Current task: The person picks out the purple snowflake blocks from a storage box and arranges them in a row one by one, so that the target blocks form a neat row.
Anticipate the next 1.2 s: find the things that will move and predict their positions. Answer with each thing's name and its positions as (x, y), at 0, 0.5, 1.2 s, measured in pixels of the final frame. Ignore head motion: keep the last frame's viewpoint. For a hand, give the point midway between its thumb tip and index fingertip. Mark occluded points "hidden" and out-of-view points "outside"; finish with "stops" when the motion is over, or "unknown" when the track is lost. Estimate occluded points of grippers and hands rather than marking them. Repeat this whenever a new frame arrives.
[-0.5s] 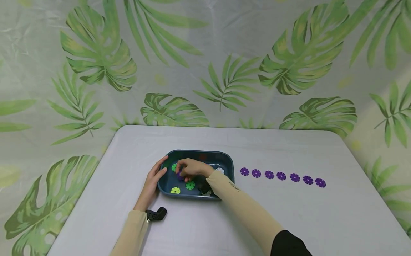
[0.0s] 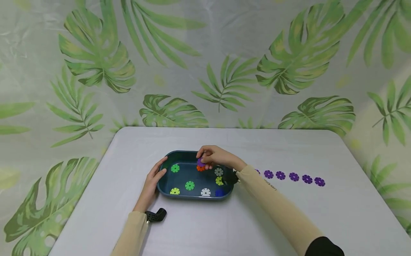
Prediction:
purple snowflake block: (201, 162) (250, 158) (328, 175)
right hand: (202, 159) (251, 154) (327, 172)

